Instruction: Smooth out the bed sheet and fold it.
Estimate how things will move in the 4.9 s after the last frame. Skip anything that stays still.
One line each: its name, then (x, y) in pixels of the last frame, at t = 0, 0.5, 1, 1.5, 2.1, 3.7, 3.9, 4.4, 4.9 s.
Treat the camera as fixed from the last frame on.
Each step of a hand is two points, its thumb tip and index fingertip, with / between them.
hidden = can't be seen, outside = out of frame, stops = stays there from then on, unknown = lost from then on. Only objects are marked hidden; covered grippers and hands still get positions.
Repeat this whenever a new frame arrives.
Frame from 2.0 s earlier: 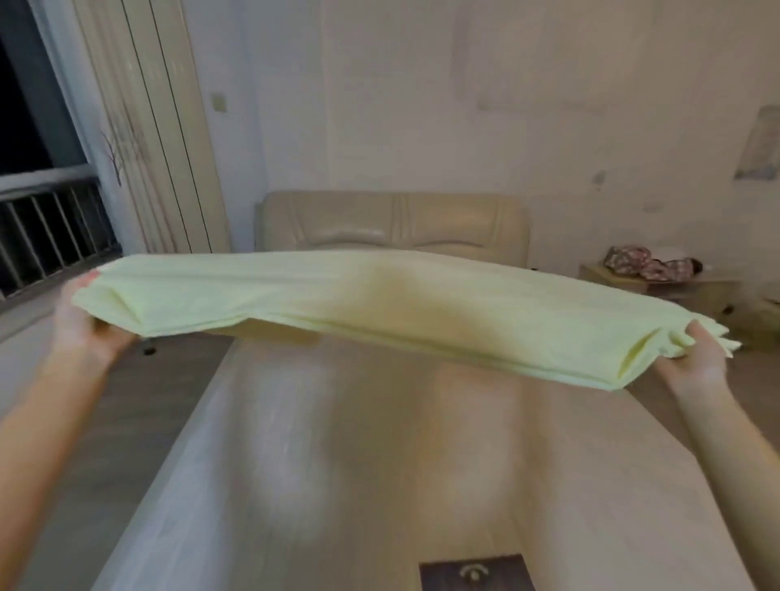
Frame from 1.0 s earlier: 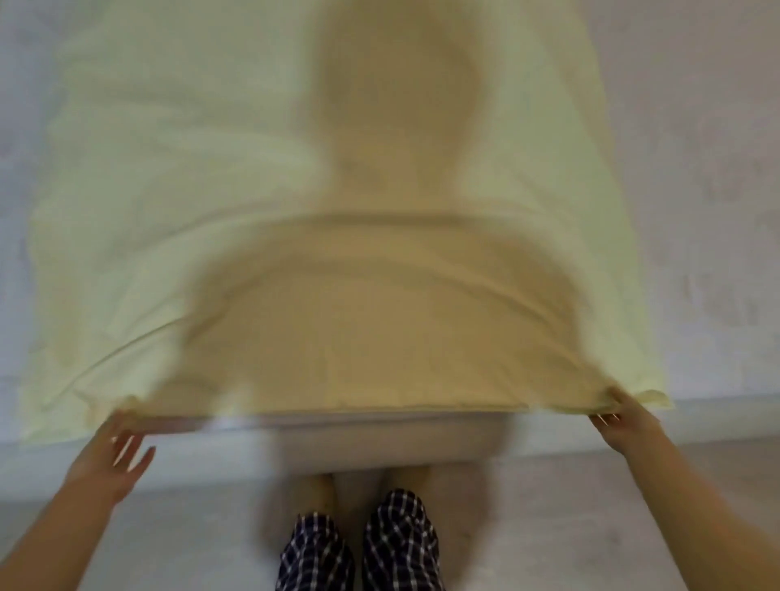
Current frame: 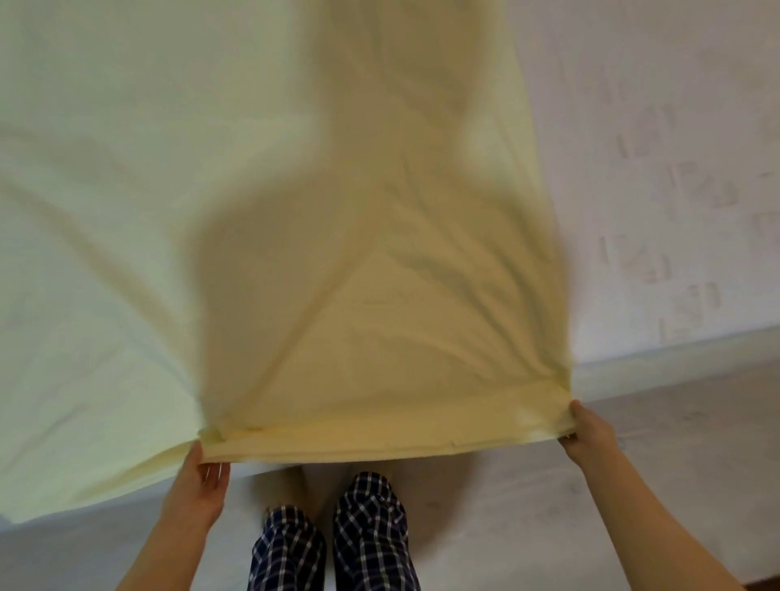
light yellow-green bed sheet: (280, 219) (256, 91) (243, 88) (290, 141) (315, 174) (235, 214) (235, 214) (324, 200) (349, 201)
left hand: (203, 444)/(209, 443) (68, 239)/(56, 224) (169, 312)/(130, 279) (201, 345)/(162, 301) (218, 417)/(221, 380) (4, 410)/outside (184, 318)/(181, 281) (408, 249)/(394, 216) (429, 244)/(421, 245)
right hand: (567, 403)/(564, 407) (626, 213)/(613, 206) (439, 257)/(441, 278) (455, 314)/(470, 322) (269, 276)/(228, 249) (266, 362)/(274, 322) (486, 265)/(518, 243) (553, 321)/(563, 318) (585, 254)/(586, 261)

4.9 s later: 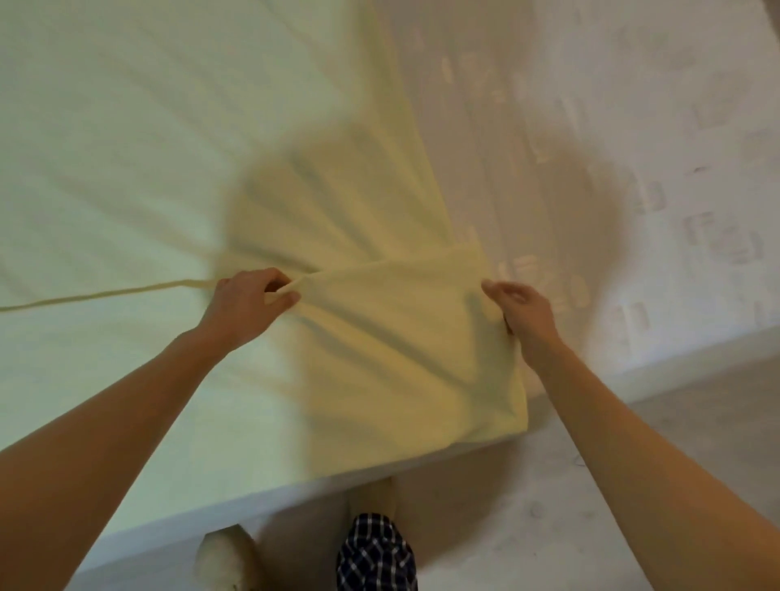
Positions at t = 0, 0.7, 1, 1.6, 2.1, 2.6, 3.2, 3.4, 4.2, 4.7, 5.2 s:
light yellow-green bed sheet: (219, 238) (186, 210) (188, 211) (139, 273) (194, 272) (105, 282) (25, 269) (8, 280) (34, 305) (171, 265) (194, 253)
left hand: (293, 289)/(287, 290) (249, 232)/(234, 190) (285, 428)/(278, 380) (304, 469)/(313, 425) outside outside outside outside (4, 460)/outside (231, 366)/(220, 326) (307, 449)/(298, 403)
right hand: (480, 285)/(489, 289) (448, 218)/(470, 210) (470, 327)/(480, 326) (528, 390)/(542, 365) (166, 312)/(136, 256) (136, 212)/(154, 199) (69, 550)/(57, 476) (103, 560)/(76, 472) (339, 338)/(350, 302) (431, 196)/(441, 194) (443, 430)/(454, 411)

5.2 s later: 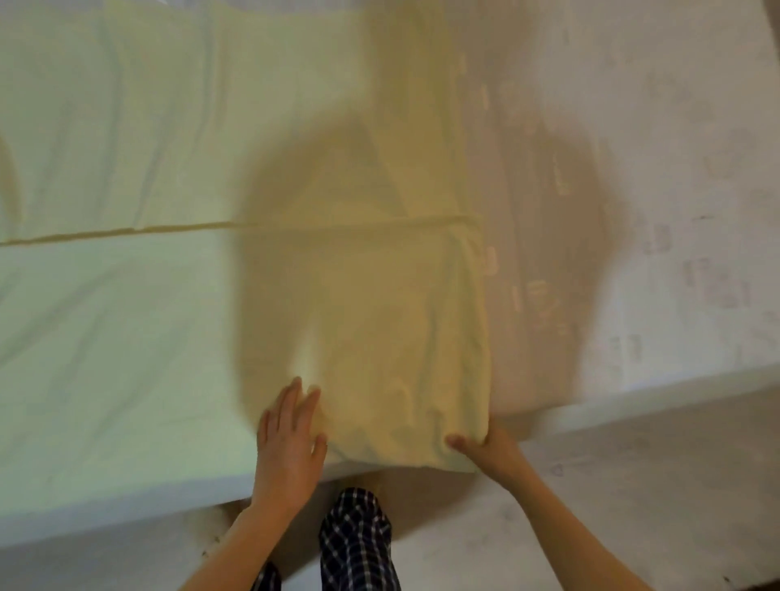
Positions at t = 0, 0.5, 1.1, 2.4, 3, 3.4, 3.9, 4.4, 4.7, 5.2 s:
light yellow-green bed sheet: (232, 244) (184, 254) (154, 271) (36, 176) (38, 157) (39, 154) (68, 180) (98, 203) (85, 195) (83, 196)
left hand: (319, 438)/(314, 394) (287, 495)/(299, 452) outside/(14, 321) outside outside outside outside outside outside outside
right hand: (446, 433)/(457, 416) (504, 484)/(506, 472) (104, 305)/(106, 256) (27, 95)/(77, 72) (33, 99)/(85, 78) (31, 99)/(83, 76) (23, 92)/(73, 67) (71, 57)/(65, 28) (64, 52)/(70, 32) outside

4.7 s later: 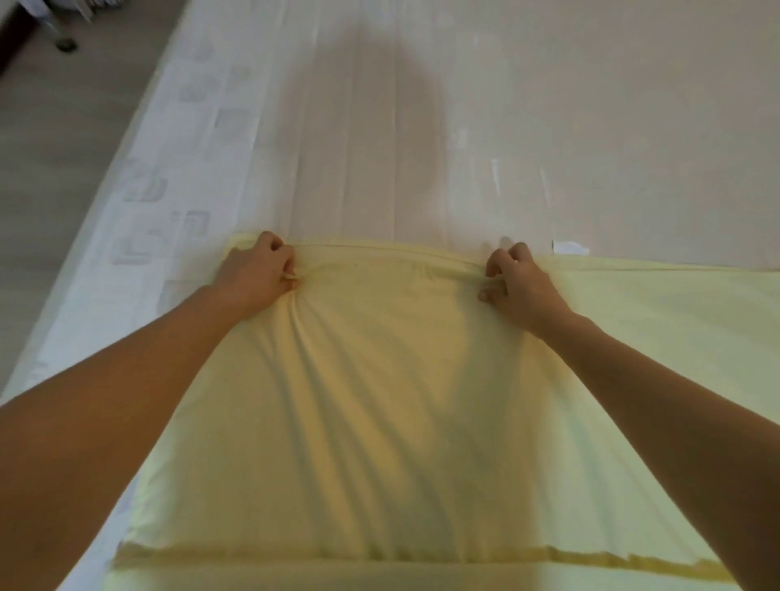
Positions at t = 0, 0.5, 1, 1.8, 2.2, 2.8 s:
light yellow-green bed sheet: (457, 439) (458, 441) (452, 413) (470, 390) (519, 410) (547, 409)
left hand: (296, 278)/(284, 267) (278, 233)/(273, 231) (281, 238)/(275, 236) (450, 320)/(427, 289) (445, 319)/(421, 287) (446, 318)/(418, 284)
right hand: (485, 290)/(494, 271) (508, 247)/(504, 247) (496, 247)/(494, 250) (489, 262)/(487, 260) (572, 269)/(583, 238) (688, 281)/(700, 263)

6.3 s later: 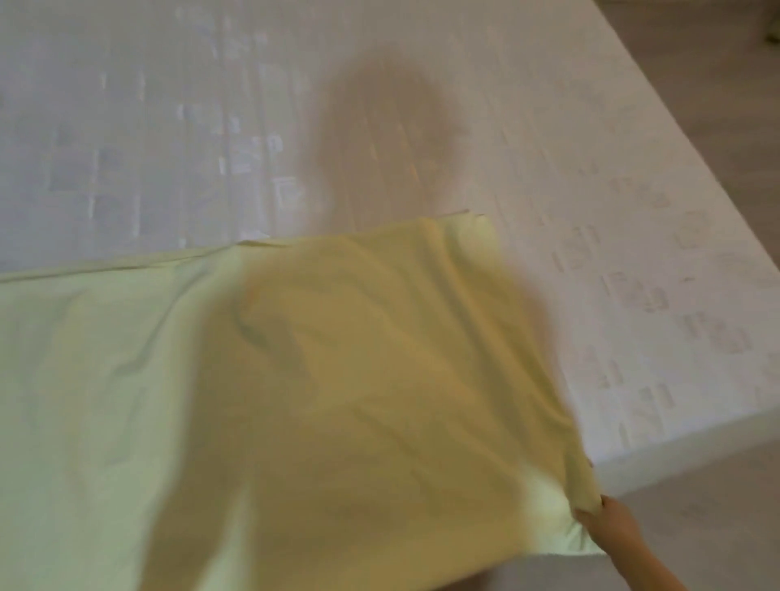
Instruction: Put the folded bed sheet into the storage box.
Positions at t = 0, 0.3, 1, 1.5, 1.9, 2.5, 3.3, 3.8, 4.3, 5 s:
light yellow-green bed sheet: hidden hidden (351, 377) (300, 392) (216, 400) (132, 409) (132, 414) (65, 409) (149, 416) outside

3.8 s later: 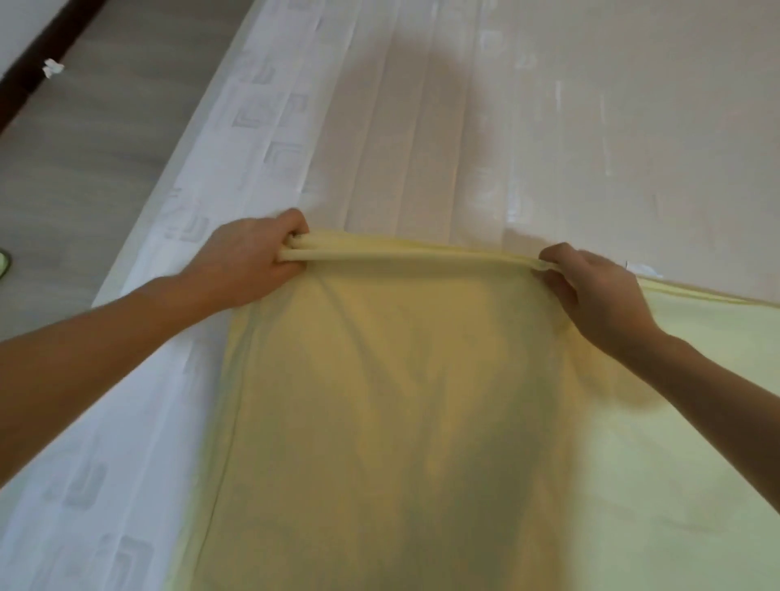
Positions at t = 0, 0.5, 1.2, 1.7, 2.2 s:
left hand: (299, 254)/(296, 234) (325, 265)/(344, 218) unknown
right hand: (548, 273)/(549, 261) (506, 269)/(520, 248) outside unknown

